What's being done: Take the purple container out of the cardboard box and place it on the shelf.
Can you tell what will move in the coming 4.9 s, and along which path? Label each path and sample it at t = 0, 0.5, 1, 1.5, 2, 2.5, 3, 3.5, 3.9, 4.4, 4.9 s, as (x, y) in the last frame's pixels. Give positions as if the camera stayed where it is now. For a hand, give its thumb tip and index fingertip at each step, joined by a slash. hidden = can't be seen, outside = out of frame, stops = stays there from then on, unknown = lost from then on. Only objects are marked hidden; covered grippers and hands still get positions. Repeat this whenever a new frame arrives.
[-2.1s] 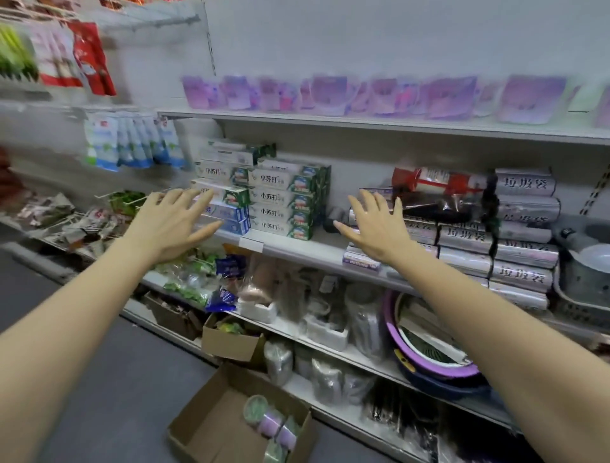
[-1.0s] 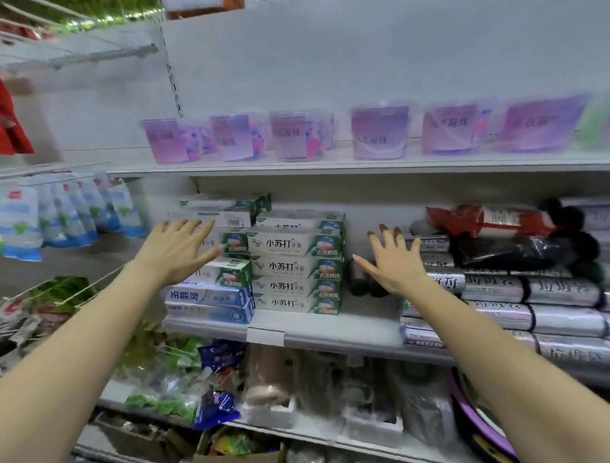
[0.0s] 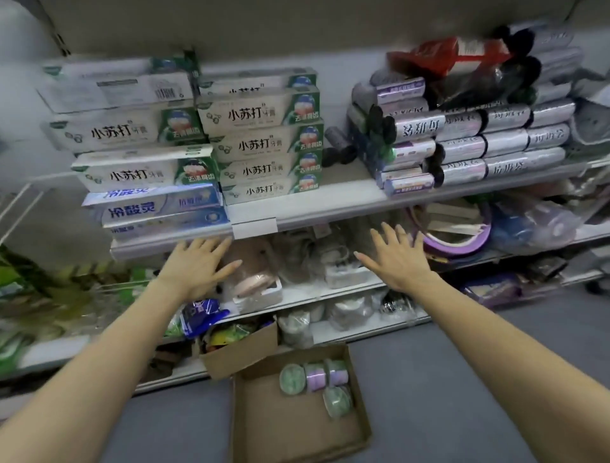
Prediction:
clear tub of green pods with purple label: (337, 401) (337, 401) (337, 401) (337, 401) (334, 399) (315, 391) (308, 410) (304, 418) (280, 414) (277, 411) (268, 405)
clear tub of green pods with purple label: (315, 376) (315, 376) (315, 376) (315, 376) (315, 376) (315, 376) (315, 376) (315, 376) (313, 376) (316, 380) (313, 389)
left hand: (241, 257)/(229, 230) (271, 343)/(263, 326) (280, 403)/(269, 393) (287, 419)/(280, 409) (286, 429)/(282, 416) (281, 410)/(274, 397) (290, 391)/(293, 403) (291, 405)/(301, 417) (270, 407)/(280, 413) (269, 408)/(272, 410) (257, 401)/(267, 401)
right hand: (358, 252)/(373, 226) (342, 337)/(350, 318) (337, 392)/(344, 377) (329, 408)/(338, 392) (331, 407)/(338, 389) (326, 378)/(318, 395) (311, 390)/(310, 406) (303, 394)/(302, 416) (310, 376)/(317, 369) (302, 373)/(319, 358) (310, 382)/(311, 383)

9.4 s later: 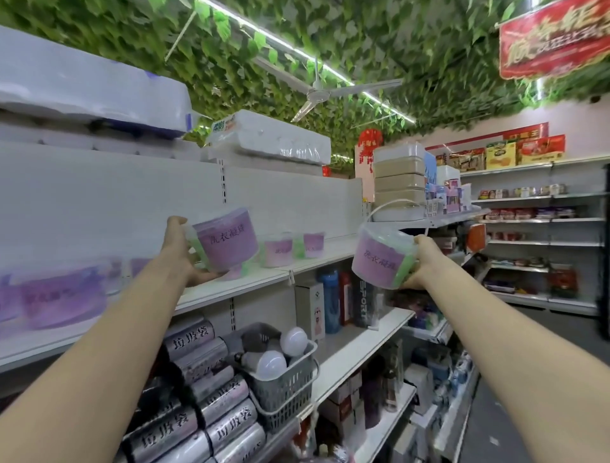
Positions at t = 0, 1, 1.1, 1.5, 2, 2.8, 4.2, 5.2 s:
clear tub of green pods with purple label: (223, 241) (330, 216) (330, 217) (316, 209) (315, 203) (314, 205) (347, 219) (350, 239)
clear tub of green pods with purple label: (384, 256) (425, 230) (418, 232) (392, 226) (350, 228) (315, 240) (343, 237) hidden
left hand: (194, 218)/(210, 234) (305, 200)/(307, 210) (307, 200)/(307, 210) (290, 195)/(297, 202) (285, 191)/(293, 197) (284, 196)/(287, 200) (333, 196)/(330, 210) (297, 218)/(280, 197)
right hand: (405, 242)/(391, 243) (438, 210)/(427, 216) (427, 212)/(421, 218) (404, 211)/(396, 213) (357, 214)/(353, 217) (320, 227)/(320, 231) (343, 208)/(340, 211) (346, 214)/(342, 217)

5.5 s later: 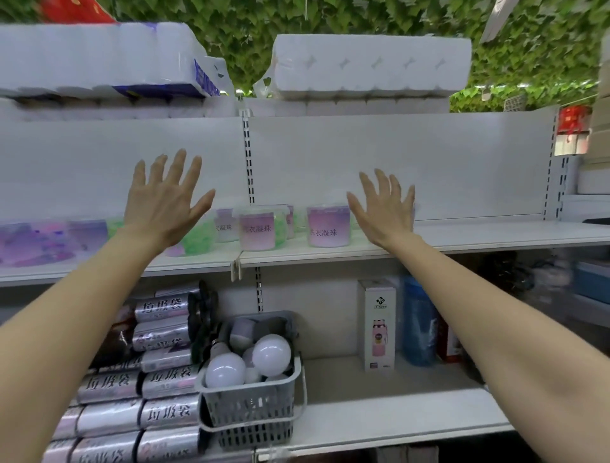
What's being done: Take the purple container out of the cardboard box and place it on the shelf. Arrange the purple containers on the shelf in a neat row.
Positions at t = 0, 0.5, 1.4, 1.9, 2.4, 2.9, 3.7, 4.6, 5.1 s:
left hand: (210, 194)/(193, 159) (141, 241)/(118, 199) outside unknown
right hand: (352, 194)/(364, 170) (320, 239)/(335, 201) (45, 367)/(106, 291) outside outside outside outside outside outside

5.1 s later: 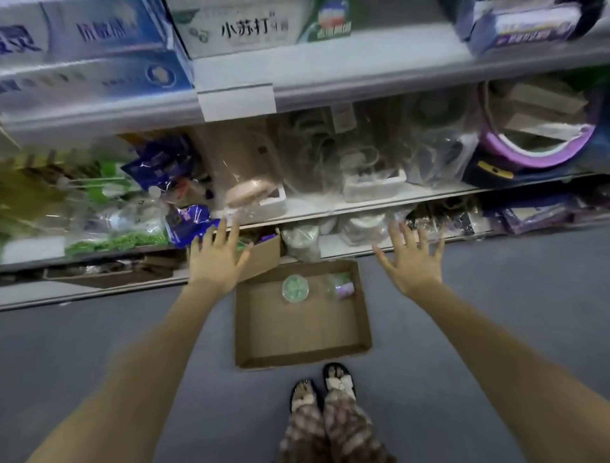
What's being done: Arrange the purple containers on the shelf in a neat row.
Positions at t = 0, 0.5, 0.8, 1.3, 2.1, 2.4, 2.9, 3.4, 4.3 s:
clear tub of green pods with purple label: (341, 286) (341, 286) (341, 286) (341, 286) (332, 294) (310, 315) (283, 328) (272, 331) (263, 326)
left hand: (248, 243)/(234, 216) (266, 300)/(253, 284) (267, 315)/(257, 299) (279, 316)/(272, 300) (286, 316)/(280, 308) (279, 308)/(278, 313) (274, 319)/(282, 323) (263, 327)/(268, 327) (255, 322)/(261, 321)
right hand: (376, 247)/(393, 221) (347, 297)/(355, 279) (338, 310)/(344, 293) (331, 315)/(341, 298) (330, 295)/(346, 285) (316, 307)/(317, 314) (293, 313)/(294, 322) (296, 287)/(300, 290) (299, 296)/(292, 302)

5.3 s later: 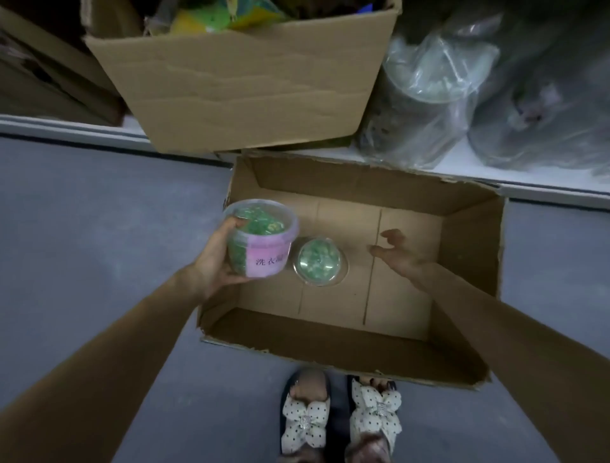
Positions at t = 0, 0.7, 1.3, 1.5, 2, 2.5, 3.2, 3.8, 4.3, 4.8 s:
clear tub of green pods with purple label: (260, 238) (260, 251) (291, 207) hidden hidden hidden hidden hidden hidden hidden
clear tub of green pods with purple label: (319, 262) (322, 259) (476, 203) outside hidden hidden hidden hidden hidden hidden
left hand: (243, 217)/(258, 226) (247, 235)/(258, 240) (267, 168)/(279, 180) unknown
right hand: (368, 244)/(381, 232) (326, 280)/(317, 238) (457, 231)/(482, 145) outside unknown

